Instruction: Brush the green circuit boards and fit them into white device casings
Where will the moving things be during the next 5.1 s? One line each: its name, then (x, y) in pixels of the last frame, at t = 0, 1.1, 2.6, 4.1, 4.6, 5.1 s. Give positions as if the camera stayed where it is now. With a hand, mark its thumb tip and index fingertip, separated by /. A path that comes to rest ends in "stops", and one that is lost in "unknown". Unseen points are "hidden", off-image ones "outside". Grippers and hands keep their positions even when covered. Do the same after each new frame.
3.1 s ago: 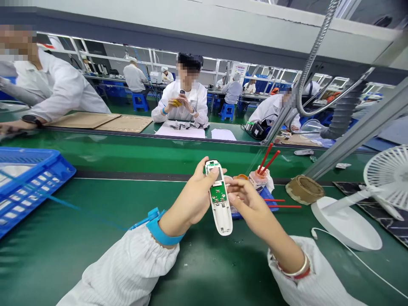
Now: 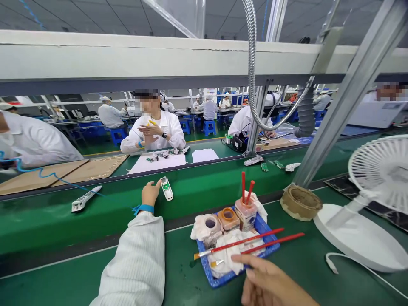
white device casing with fitted circuit board: (167, 189) (82, 208) stops
red-handled brush: (239, 243) outside outside hidden hidden hidden
white device casing: (253, 161) (253, 161) (253, 161) (205, 166) (196, 186) (170, 243)
green circuit board: (264, 167) (264, 167) (264, 167) (264, 167) (243, 187) (201, 228)
left hand: (160, 181)/(157, 182) (181, 224)/(182, 228) (181, 218)/(180, 223) (200, 168)/(198, 164) unknown
right hand: (246, 264)/(232, 255) outside (234, 303)/outside unknown

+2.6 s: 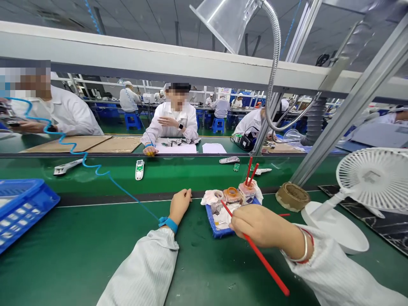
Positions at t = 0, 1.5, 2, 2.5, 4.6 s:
white device casing: (229, 160) (217, 153) (216, 158) (212, 171) (203, 161)
green circuit board: (237, 167) (237, 167) (230, 172) (222, 179) (224, 150)
left hand: (192, 190)/(191, 194) (210, 157)/(208, 153) unknown

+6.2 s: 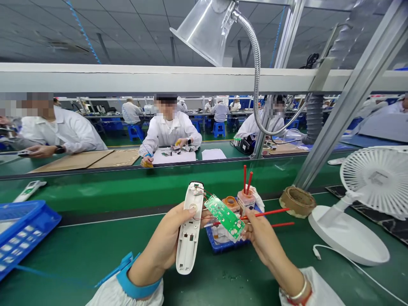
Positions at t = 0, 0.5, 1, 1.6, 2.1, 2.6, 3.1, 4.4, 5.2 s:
red-handled brush: (254, 216) (271, 222) stops
white device casing: (189, 228) (197, 239) (211, 239) (212, 240) (212, 239) (213, 237) (213, 234) (203, 205) (200, 201)
green circuit board: (224, 216) (242, 228) (238, 224) (232, 211) (233, 212) (233, 211) (235, 212) (235, 229) (216, 223)
left hand: (199, 205)/(205, 201) (200, 212)/(213, 205) (209, 214)/(225, 207) (210, 214)/(224, 214) (210, 214)/(224, 212) (212, 217)/(226, 209) (217, 212)/(211, 193) (200, 217)/(217, 200) (201, 216)/(214, 199)
right hand: (245, 206)/(245, 216) (240, 233)/(243, 246) (222, 226)/(214, 225) (226, 225)/(217, 230) (224, 228)/(216, 226) (221, 230)/(213, 227) (229, 230)/(216, 225) (229, 234)/(216, 215) (214, 233)/(212, 211)

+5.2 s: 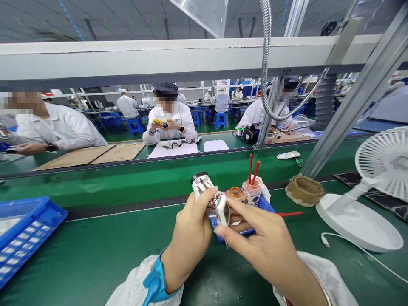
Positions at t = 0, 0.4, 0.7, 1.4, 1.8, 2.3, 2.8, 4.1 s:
white device casing: (204, 194) (215, 201) (216, 201) (219, 237) (217, 227) (215, 232) (225, 227) (221, 227)
green circuit board: (222, 217) (232, 213) (231, 213) (237, 215) (234, 215) (229, 218) (230, 218) (220, 216)
left hand: (205, 210)/(219, 192) (213, 217)/(234, 208) (213, 217)/(230, 219) (224, 221)/(226, 187) (229, 222)/(227, 186) (219, 213)/(230, 213) (217, 208)/(212, 182) (222, 199)/(214, 183)
right hand: (221, 228)/(217, 204) (230, 222)/(231, 200) (229, 224)/(231, 202) (232, 207)/(225, 197) (229, 209)/(225, 203) (224, 215)/(230, 195) (225, 212)/(232, 196) (214, 210)/(220, 200)

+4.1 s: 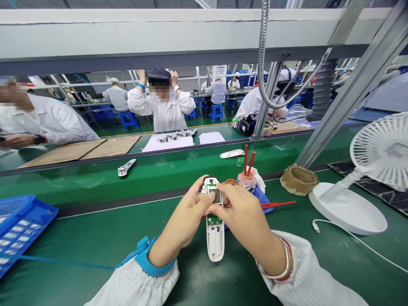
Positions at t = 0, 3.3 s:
red-handled brush: (268, 205) (260, 184)
white device casing: (214, 219) (153, 152)
green circuit board: (214, 208) (153, 151)
white device casing: (232, 154) (182, 191)
green circuit board: (240, 162) (207, 183)
left hand: (215, 192)/(208, 176) (192, 174)/(197, 174)
right hand: (208, 203)/(214, 193) (269, 174)/(257, 179)

